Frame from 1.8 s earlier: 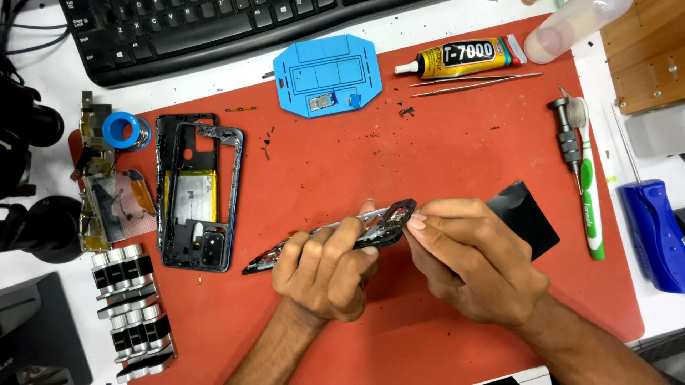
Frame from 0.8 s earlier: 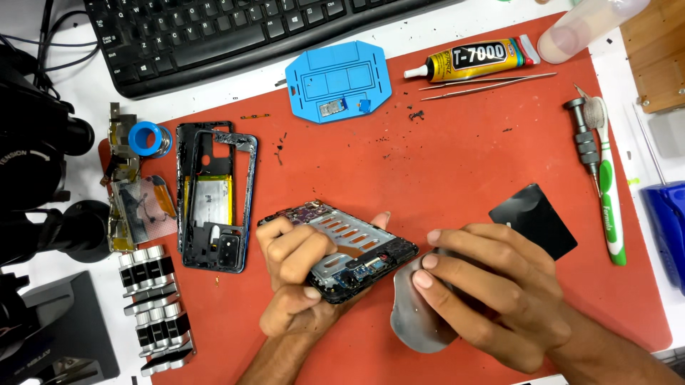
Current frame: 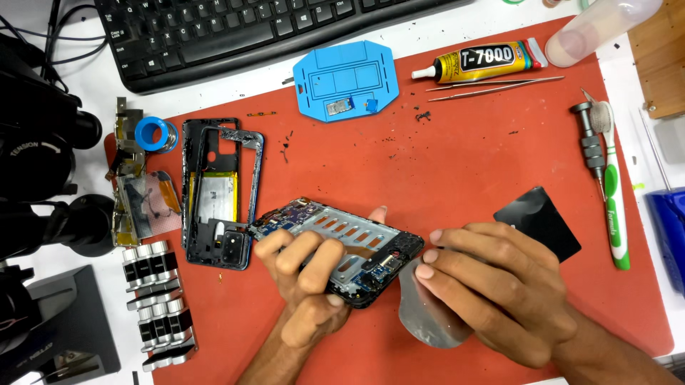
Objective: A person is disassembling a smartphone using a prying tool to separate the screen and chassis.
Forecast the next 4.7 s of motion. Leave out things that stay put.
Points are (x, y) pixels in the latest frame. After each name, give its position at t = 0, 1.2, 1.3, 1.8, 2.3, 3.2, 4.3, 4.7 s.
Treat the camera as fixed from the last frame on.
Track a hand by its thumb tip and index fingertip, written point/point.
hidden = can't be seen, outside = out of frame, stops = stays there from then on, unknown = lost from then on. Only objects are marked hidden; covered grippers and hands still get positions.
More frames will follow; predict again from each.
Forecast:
black smartphone screen and chassis: (337, 245) (345, 243) (346, 242) (348, 240) (348, 238) (353, 240) stops
thin flat metal prying tool: (435, 303) (439, 270) (443, 265) (452, 260) (453, 254) (443, 267) (449, 251) (461, 238)
left hand: (398, 228)/(332, 300) (387, 220)/(362, 276) (383, 227)/(363, 272) (392, 219)/(372, 264) (392, 220)/(373, 257) (388, 221)/(378, 263) (387, 214)/(389, 249) (384, 233)/(394, 243)
right hand: (426, 273)/(426, 271) (436, 252)/(427, 237) (433, 239)/(429, 229) (442, 241)/(437, 229) (434, 231)/(439, 228) (427, 244)/(436, 238) (432, 233)/(433, 220) (441, 222)/(444, 218)

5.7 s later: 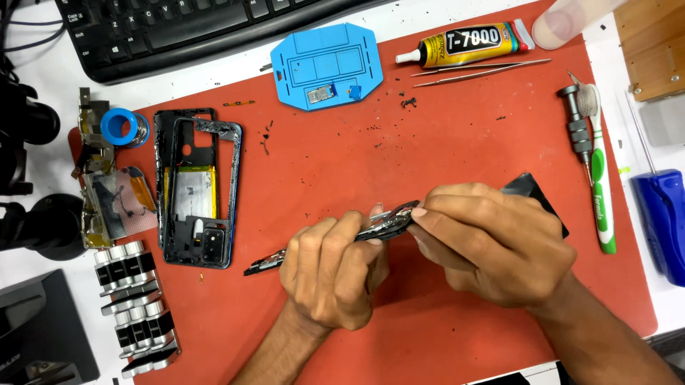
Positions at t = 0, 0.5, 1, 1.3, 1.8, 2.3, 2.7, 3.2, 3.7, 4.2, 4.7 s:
black smartphone screen and chassis: (337, 237) (339, 240) (340, 243) (340, 242) (341, 241) (344, 237) (346, 234) (347, 230) (338, 211) (336, 222) (337, 232)
thin flat metal prying tool: (443, 244) (432, 259) (425, 262) (436, 252) (451, 246) (461, 234) (460, 235) (453, 231) (445, 181) (440, 188) (442, 205)
left hand: (364, 224)/(368, 249) (380, 211)/(365, 258) (377, 214)/(369, 259) (374, 217)/(374, 257) (378, 233)/(379, 252) (382, 222)/(388, 216) (389, 224)/(392, 217) (388, 215)/(390, 207) (390, 212)/(380, 163) (394, 215)/(382, 175) (392, 228)/(388, 190)
right hand: (416, 226)/(423, 216) (412, 230)/(421, 226) (411, 230)/(423, 227) (419, 224)/(424, 220) (425, 231)/(432, 224) (433, 214)/(440, 219) (435, 221)/(441, 220) (436, 212)/(444, 215) (413, 179)/(432, 198) (411, 192)/(436, 208) (421, 203)/(434, 216)

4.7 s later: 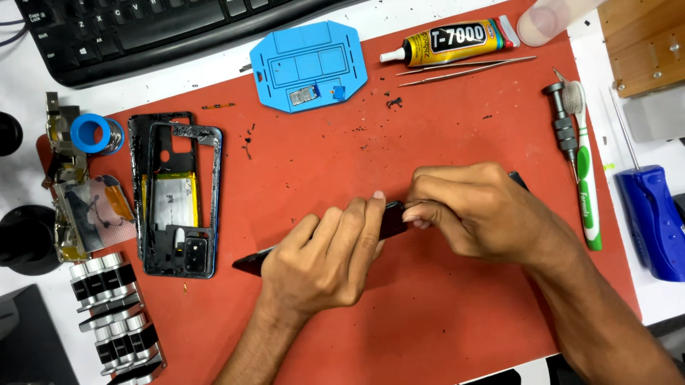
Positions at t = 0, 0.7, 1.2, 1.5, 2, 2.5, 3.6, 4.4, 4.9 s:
black smartphone screen and chassis: (323, 240) (322, 248) (312, 234) (315, 233) (318, 236) (311, 235) (310, 242) stops
thin flat metal prying tool: (430, 207) (436, 240) (426, 225) (427, 219) (430, 232) (422, 224) (429, 238) stops
left hand: (380, 234)/(375, 194) (376, 240)/(375, 247) (373, 233)/(371, 231) (367, 224)/(374, 228) (367, 234)/(374, 236) (360, 216)/(362, 227) (363, 233)/(371, 241) stops
right hand: (408, 206)/(422, 219) (424, 210)/(427, 233) (403, 207)/(414, 222) (409, 197)/(414, 216) (408, 206)/(414, 218) (399, 204)/(407, 213) (421, 207)/(413, 226) (419, 204)/(417, 229) (407, 210)/(418, 228)

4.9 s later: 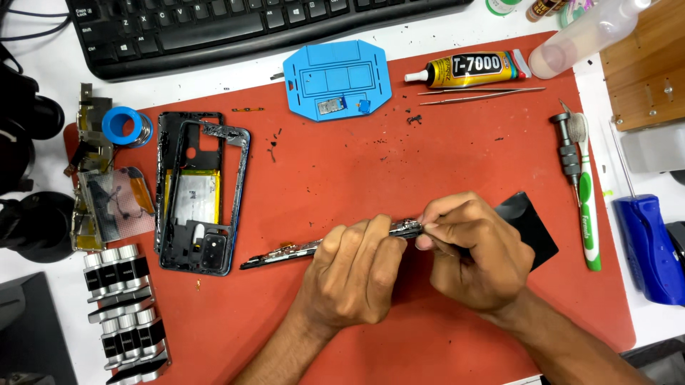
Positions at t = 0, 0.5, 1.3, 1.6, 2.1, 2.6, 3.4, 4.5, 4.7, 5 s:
black smartphone screen and chassis: (334, 244) (336, 244) (336, 240) (339, 243) (347, 256) (347, 254) (353, 246) (351, 240) (355, 239) (357, 238)
thin flat metal prying tool: (449, 246) (445, 253) (462, 260) (496, 210) (444, 302) (439, 294) (460, 282) (440, 275) (439, 273) (434, 276)
left hand: (393, 234)/(397, 245) (400, 239)/(398, 250) (391, 224)/(387, 257) (404, 228)/(328, 270) (409, 240)/(332, 291) (400, 239)/(342, 300) (369, 268)/(364, 295) (404, 252)/(373, 246) (381, 264)/(374, 231) (369, 249)/(371, 227)
right hand: (429, 218)/(438, 236) (419, 225)/(430, 239) (424, 256)/(438, 245) (457, 207)/(486, 201) (437, 293)/(433, 280) (434, 277)/(432, 267) (442, 264)/(443, 256) (416, 249)/(428, 241) (413, 247)/(425, 242) (411, 244)/(419, 240)

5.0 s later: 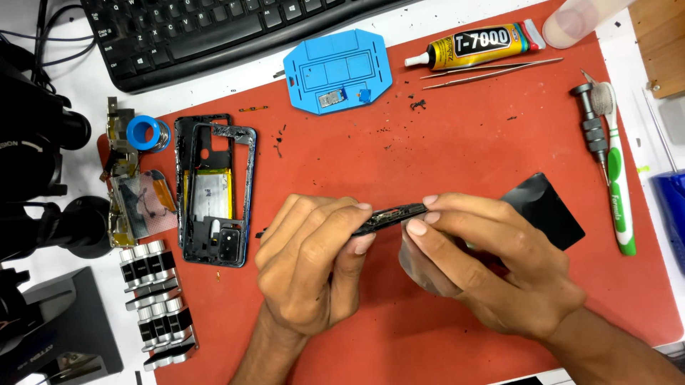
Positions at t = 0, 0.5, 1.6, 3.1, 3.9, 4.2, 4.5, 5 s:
black smartphone screen and chassis: (347, 225) (343, 228) (337, 227) (325, 248) (325, 246) (326, 243) (329, 240) (335, 237)
thin flat metal prying tool: (432, 261) (432, 263) (424, 278) (424, 311) (420, 270) (417, 266) (423, 259) (431, 258)
left hand: (358, 235)/(362, 214) (368, 224)/(387, 235) (386, 229)/(355, 230) (333, 256)/(337, 305) (371, 219)/(358, 253) (366, 227)/(359, 247) (374, 230)/(361, 241) (370, 220)/(378, 235)
right hand: (409, 231)/(415, 225) (425, 241)/(428, 235) (418, 257)/(417, 250) (430, 290)/(418, 290) (426, 254)/(414, 241) (416, 250)/(416, 237) (406, 241)/(416, 228) (405, 235)/(417, 230)

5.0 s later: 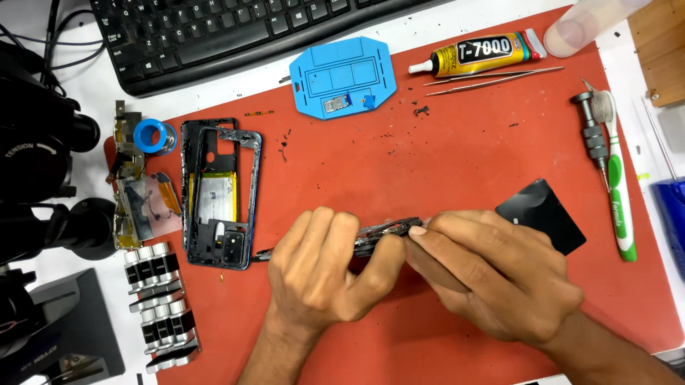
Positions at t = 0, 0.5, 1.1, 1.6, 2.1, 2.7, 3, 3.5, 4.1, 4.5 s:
black smartphone screen and chassis: (342, 242) (331, 235) (361, 223) (366, 229) (374, 231) (370, 234) (368, 235) (370, 237) (353, 237) (292, 214)
thin flat metal prying tool: (437, 263) (446, 220) (441, 206) (438, 197) (445, 212) (439, 215) (437, 213) (434, 214) (437, 214) (417, 253)
left hand: (378, 225)/(385, 240) (365, 222)/(322, 182) (343, 195)/(313, 176) (364, 205)/(328, 167) (401, 245)/(346, 170) (399, 250)/(348, 177) (398, 258)/(371, 172) (390, 249)/(360, 191) (360, 236)/(325, 190) (278, 225)/(229, 205)
right hand: (411, 240)/(423, 235) (423, 220)/(417, 223) (407, 229)/(408, 215) (406, 234)/(411, 209) (410, 245)/(414, 216) (408, 249)/(406, 218) (405, 248)/(404, 218) (398, 249)/(399, 219) (413, 227)/(409, 218) (391, 233)/(405, 234)

